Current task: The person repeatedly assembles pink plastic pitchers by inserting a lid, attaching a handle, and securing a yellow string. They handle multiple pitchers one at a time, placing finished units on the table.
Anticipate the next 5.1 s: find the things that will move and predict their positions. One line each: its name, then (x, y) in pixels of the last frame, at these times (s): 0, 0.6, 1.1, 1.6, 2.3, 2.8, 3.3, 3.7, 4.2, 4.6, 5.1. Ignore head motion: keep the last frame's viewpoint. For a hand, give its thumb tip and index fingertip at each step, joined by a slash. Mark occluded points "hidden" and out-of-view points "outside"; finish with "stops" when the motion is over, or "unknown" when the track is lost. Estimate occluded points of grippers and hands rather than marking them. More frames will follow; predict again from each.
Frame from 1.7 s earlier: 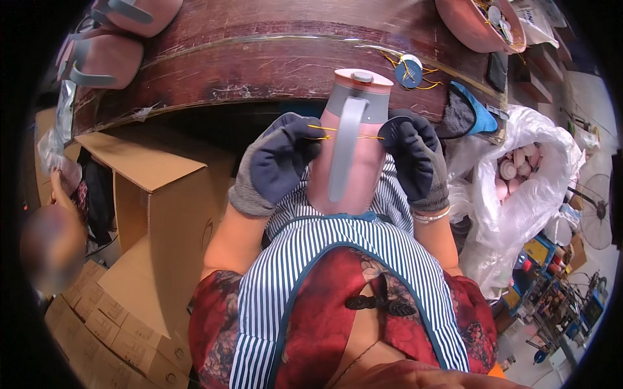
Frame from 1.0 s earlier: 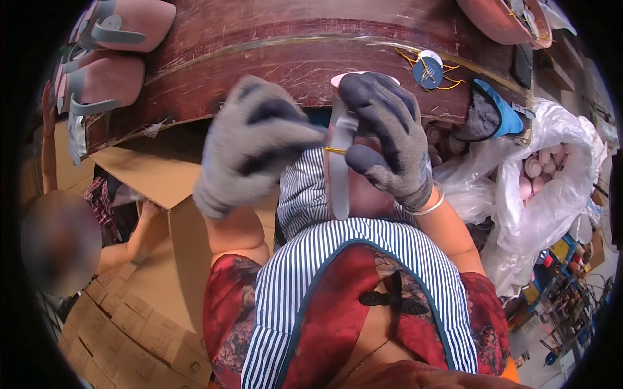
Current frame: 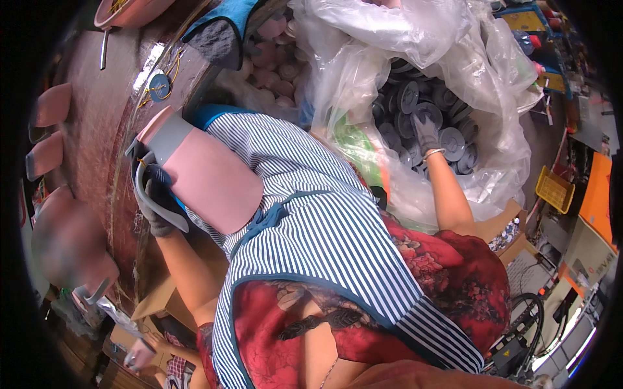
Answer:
pink pitcher with grey handle: (202, 173) (211, 181) (197, 193) (193, 214) (162, 237) (166, 227) (95, 267) stops
pink pitcher with grey handle: (46, 156) (46, 156) (46, 156) (46, 156) (46, 156) (46, 156) (46, 156) (46, 156) (50, 167) (91, 171) (144, 185)
grey round pitcher base: hidden hidden hidden (247, 129) (140, 225) (213, 129) hidden hidden hidden hidden hidden
round tag with yellow string: (159, 175) (161, 185) hidden hidden (143, 236) (109, 246) (87, 253) (84, 268) stops
left hand: (149, 176)/(144, 147) (156, 167)/(144, 150) (146, 190)/(132, 173) (147, 228)/(129, 221) (137, 247)/(143, 236) (141, 275)/(122, 277) (90, 267)/(83, 260) (45, 242)/(32, 230) (42, 142)/(40, 145) (66, 212)/(63, 204) (111, 244)/(104, 240)
right hand: (408, 117)/(413, 111) (384, 83)/(393, 76) (424, 104)/(426, 94) (262, 139)/(239, 115) (203, 275)/(114, 196) (191, 105)/(177, 149) (203, 105)/(197, 128) (188, 122)/(185, 130) outside outside outside

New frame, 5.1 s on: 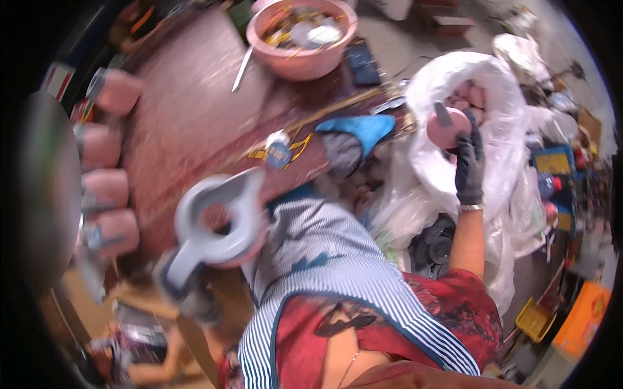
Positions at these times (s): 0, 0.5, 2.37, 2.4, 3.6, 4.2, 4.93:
pink pitcher with grey handle: (229, 222) (294, 269) (265, 239) (265, 239) (270, 239) (274, 235) (265, 237)
pink pitcher lid: (448, 127) (304, 279) (222, 203) (222, 202) (233, 202) (242, 196) (231, 201)
round tag with yellow string: (278, 155) (278, 155) (285, 152) (292, 173) (272, 238) (279, 245) (263, 227)
left hand: (193, 264)/(178, 251) (272, 274)/(256, 260) (224, 252)/(229, 237) (224, 251)/(229, 236) (253, 250)/(252, 230) (258, 251)/(255, 230) (196, 246)/(207, 237)
right hand: (464, 135)/(466, 116) (320, 297)/(266, 254) (302, 195)/(287, 174) (305, 197)/(289, 181) (265, 249)/(250, 223) (275, 244)/(255, 200) (271, 219)/(258, 176)

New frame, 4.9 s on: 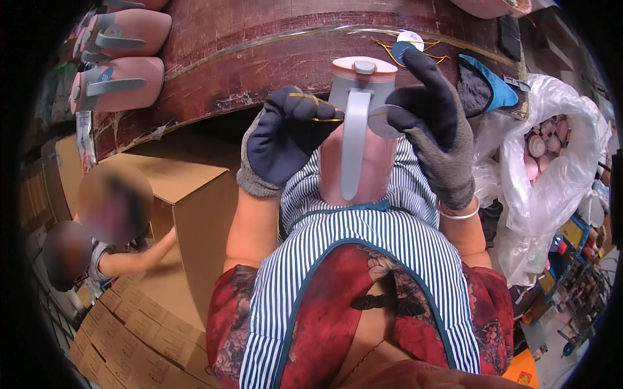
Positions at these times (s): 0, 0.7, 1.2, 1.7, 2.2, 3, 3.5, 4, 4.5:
pink pitcher with grey handle: (357, 136) (354, 144) (346, 140) (311, 129) (250, 127) (273, 105) (304, 131) (333, 128) (344, 129)
pink pitcher lid: (364, 68) (362, 66) (361, 64) (379, 74) hidden hidden hidden hidden hidden
grey round pitcher base: hidden hidden hidden hidden hidden (435, 194) (418, 150) (429, 146) (452, 148)
round tag with yellow string: (385, 122) (355, 107) (353, 99) (371, 106) hidden hidden hidden hidden (217, 116)
left hand: (268, 109)/(292, 103) (325, 130)/(352, 94) (314, 91)/(315, 55) (357, 104)/(368, 84) (246, 102)/(240, 82) (242, 92)/(236, 77) (234, 142)/(234, 139) (254, 127)/(254, 127) (230, 153)/(217, 139)
right hand: (400, 118)/(416, 59) (374, 88)/(359, 34) (393, 77)/(391, 36) (478, 209)/(485, 202) (464, 189)/(472, 187) (455, 203)/(473, 181) (424, 139)/(425, 119) (434, 156)/(436, 128) (446, 173)/(419, 116)

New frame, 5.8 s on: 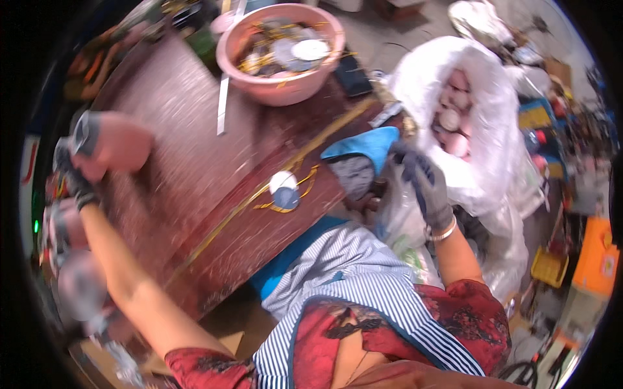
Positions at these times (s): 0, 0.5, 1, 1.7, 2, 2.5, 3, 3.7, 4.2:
pink pitcher with grey handle: (115, 141) (151, 186) (263, 258) (326, 271) (336, 285) (310, 257) (319, 256) (304, 266) (317, 256)
pink pitcher lid: hidden hidden (391, 213) (331, 307) (360, 338) (351, 273) (307, 242) (253, 258) (268, 250)
round tag with yellow string: (285, 198) (285, 198) (285, 198) (285, 198) (285, 198) (285, 198) (285, 198) (310, 225) (303, 277)
left hand: (94, 151)/(87, 144) (103, 222)/(98, 214) (283, 310)/(249, 311) (305, 320)/(286, 317) (314, 330)/(295, 318) (347, 311)/(323, 306) (323, 302)/(298, 286) (279, 306)/(263, 287) (297, 293)/(281, 269)
right hand: (408, 166)/(402, 149) (451, 111)/(459, 106) (444, 204)/(442, 194) (329, 317)/(294, 288) (381, 350)/(321, 331) (343, 270)/(311, 258) (306, 261)/(283, 227) (317, 218)/(306, 213) (302, 281)/(290, 255)

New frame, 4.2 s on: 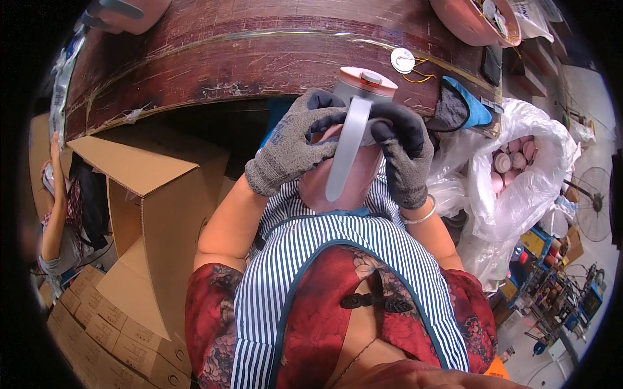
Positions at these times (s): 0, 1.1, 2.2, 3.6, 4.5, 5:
pink pitcher with grey handle: (349, 146) (356, 141) (376, 144) (324, 168) (292, 145) (295, 144)
pink pitcher lid: (368, 79) (381, 76) (337, 64) (273, 82) hidden hidden
grey round pitcher base: hidden hidden hidden (376, 172) (380, 138) (393, 141)
round tag with yellow string: (371, 132) (408, 118) (275, 121) (306, 87) hidden hidden
left hand: (341, 147)/(349, 111) (294, 89)/(320, 83) (295, 83)/(289, 40) (283, 103)/(293, 76) (216, 115)/(223, 110) (193, 105)/(193, 101)
right hand: (376, 132)/(387, 100) (421, 121)/(444, 77) (398, 193)/(411, 177) (389, 185)/(389, 159) (371, 195)/(387, 115) (405, 227)/(398, 131)

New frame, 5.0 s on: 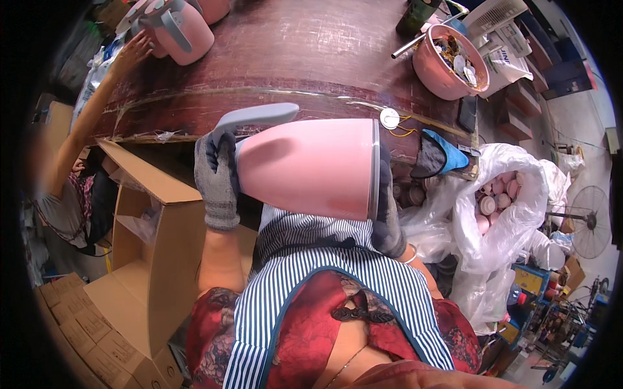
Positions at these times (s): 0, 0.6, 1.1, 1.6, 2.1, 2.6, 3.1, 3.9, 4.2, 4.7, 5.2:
pink pitcher with grey handle: (307, 167) (281, 152) (144, 67) (139, 55) stops
pink pitcher with grey handle: hidden outside outside outside (336, 71) (381, 167) (349, 184) (350, 183) (362, 204) (358, 216) (351, 190)
pink pitcher lid: hidden hidden hidden hidden hidden hidden hidden (415, 197) (439, 194) (404, 214) (408, 181)
left hand: (229, 135)/(227, 133) (280, 183)/(294, 160) (121, 64)/(139, 37) outside (222, 73)/(222, 62) (264, 171)/(258, 146) (273, 192)/(266, 172) (292, 189)/(286, 166) (327, 204)/(331, 177) (332, 215)/(338, 188) (367, 206)/(369, 180)
right hand: (387, 235)/(379, 164) (364, 154)/(323, 165) (377, 152)/(353, 150) (450, 176)/(442, 159) (392, 195)/(397, 189) (399, 202)/(408, 190) (386, 167)/(397, 155) (414, 209)/(410, 199) (442, 219)/(449, 196) (402, 248)/(389, 194) (402, 191)/(394, 159)

